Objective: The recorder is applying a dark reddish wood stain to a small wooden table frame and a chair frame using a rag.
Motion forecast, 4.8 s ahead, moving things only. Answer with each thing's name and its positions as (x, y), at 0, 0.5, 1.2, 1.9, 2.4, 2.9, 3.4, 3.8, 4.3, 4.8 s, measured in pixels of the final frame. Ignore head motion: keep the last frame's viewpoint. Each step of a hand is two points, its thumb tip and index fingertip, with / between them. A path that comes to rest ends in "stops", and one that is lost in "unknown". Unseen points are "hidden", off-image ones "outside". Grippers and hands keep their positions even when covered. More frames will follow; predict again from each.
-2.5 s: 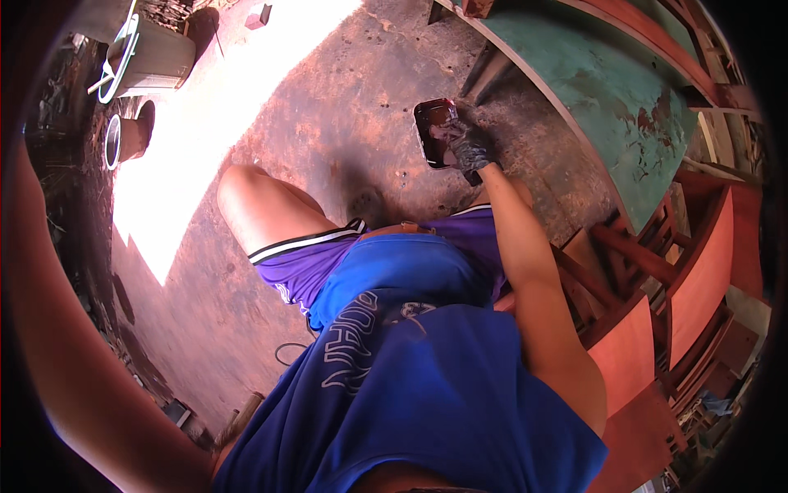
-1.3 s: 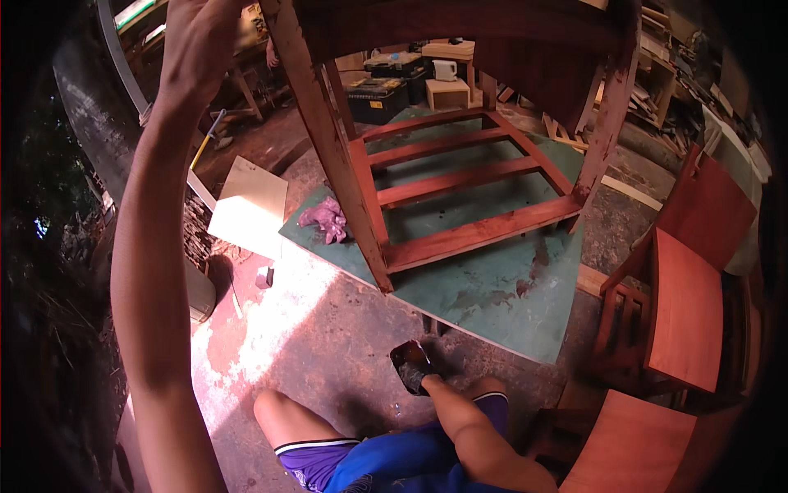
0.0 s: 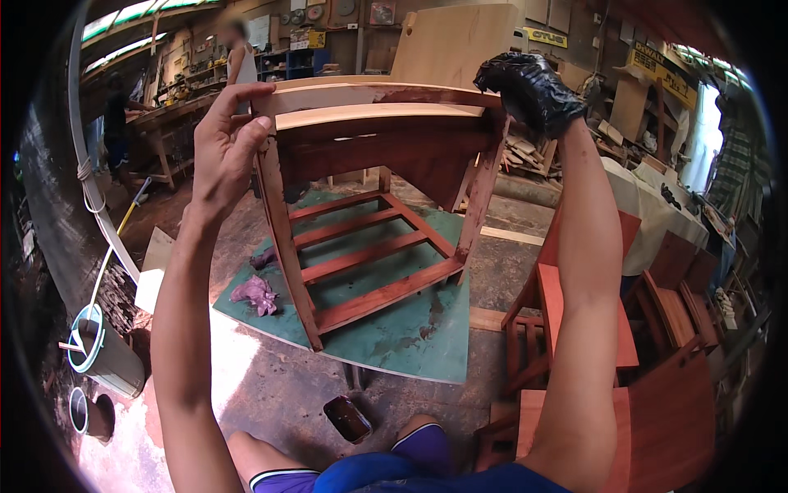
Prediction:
dark stain-soaked rag: (490, 79) (425, 72) (423, 85) (489, 91) (504, 95) (410, 87) (413, 83) (497, 89) (500, 88) (504, 89)
left hand: (262, 118)/(269, 89) (262, 123)/(266, 95) (252, 126)/(259, 94) (265, 129)/(263, 96) (265, 134)/(265, 98) (259, 135)/(256, 101) (238, 139)/(239, 105) (243, 138)/(244, 105) (247, 143)/(246, 107) (243, 147)/(240, 111)
right hand: (504, 93)/(484, 82) (438, 84)/(422, 81) (426, 79)/(424, 78) (488, 94)/(487, 96) (506, 100)/(501, 97) (410, 85)/(421, 91) (426, 89)/(425, 89) (496, 83)/(493, 85) (495, 88)/(499, 78) (499, 94)/(506, 93)

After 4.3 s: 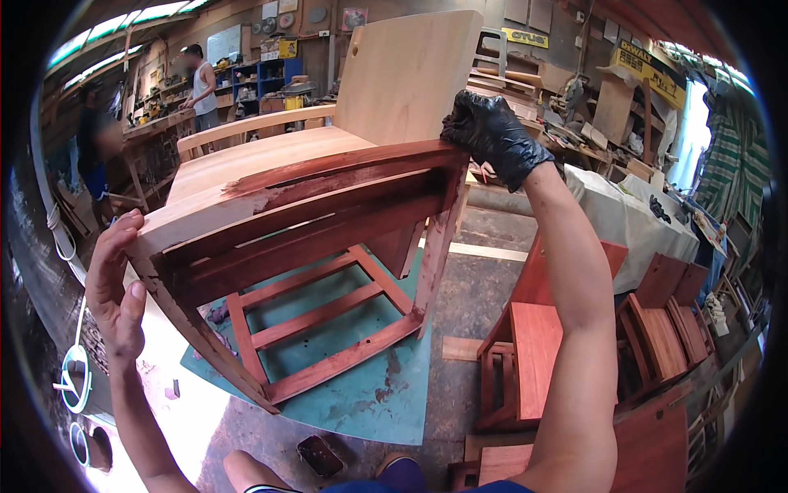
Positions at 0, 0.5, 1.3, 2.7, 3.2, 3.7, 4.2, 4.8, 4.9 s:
dark stain-soaked rag: (456, 128) (461, 128) (459, 130) (461, 189) (462, 185) (449, 201) (445, 174) (391, 162) (429, 159)
left hand: (138, 284)/(134, 231) (139, 282)/(132, 232) (138, 286)/(131, 235) (141, 272)/(139, 210) (142, 262)/(137, 208) (142, 262)/(137, 208) (143, 266)/(141, 214) (147, 270)/(144, 210) (148, 275)/(144, 207)
right hand: (448, 128)/(454, 114) (454, 136)/(463, 134) (457, 135)/(466, 121) (462, 183)/(465, 174) (463, 175)/(464, 170) (448, 205)/(451, 199) (461, 146)/(467, 149) (381, 157)/(384, 155) (418, 148)/(419, 148)

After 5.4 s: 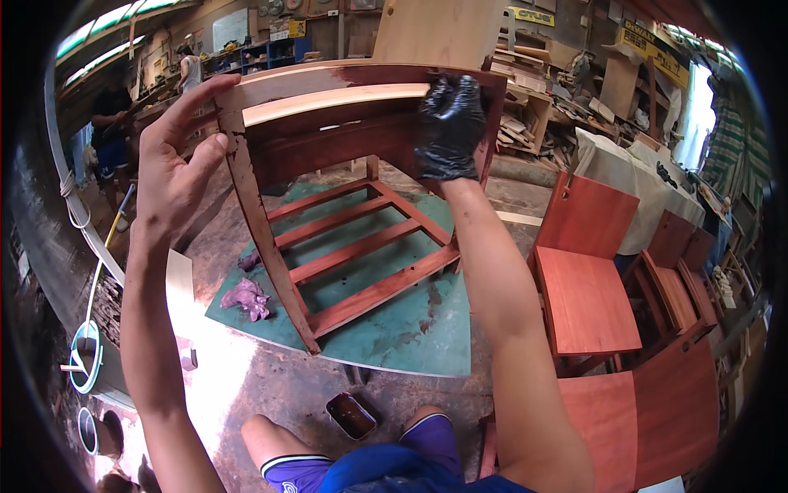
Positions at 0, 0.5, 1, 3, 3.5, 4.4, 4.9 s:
dark stain-soaked rag: (441, 89) (230, 109) (234, 95) (436, 65) (289, 115) (280, 122) (275, 113)
left hand: (224, 131)/(239, 74) (155, 117)/(204, 65) (151, 97)/(192, 53) (281, 239)/(258, 205) (281, 256)/(256, 230) (282, 282)/(271, 257) (285, 270)/(271, 236)
right hand: (439, 83)/(443, 83) (247, 107)/(256, 94) (243, 77)/(256, 64) (422, 62)/(427, 71) (290, 107)/(310, 108) (303, 109)/(302, 101) (279, 113)/(279, 104)

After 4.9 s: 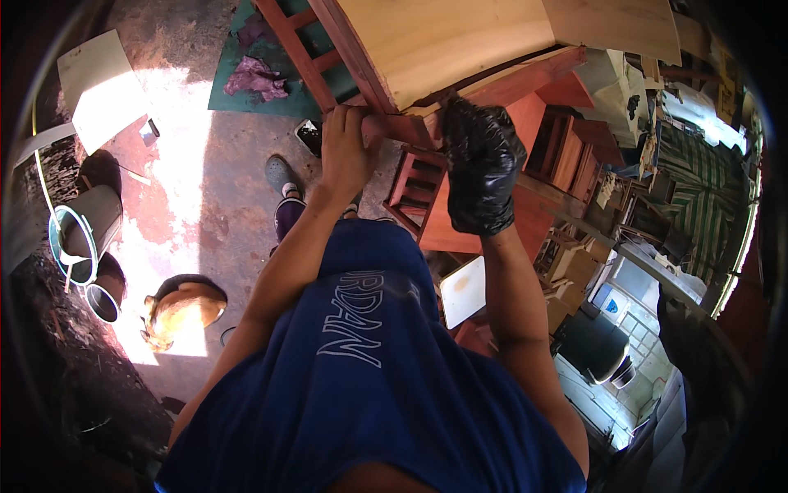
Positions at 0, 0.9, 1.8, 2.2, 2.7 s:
dark stain-soaked rag: (448, 113) (533, 79) (452, 100) (434, 89) (414, 101)
right hand: (452, 120)/(453, 106) (510, 76)/(512, 73) (418, 101)/(431, 104) (421, 97)/(427, 89) (417, 112)/(420, 108)

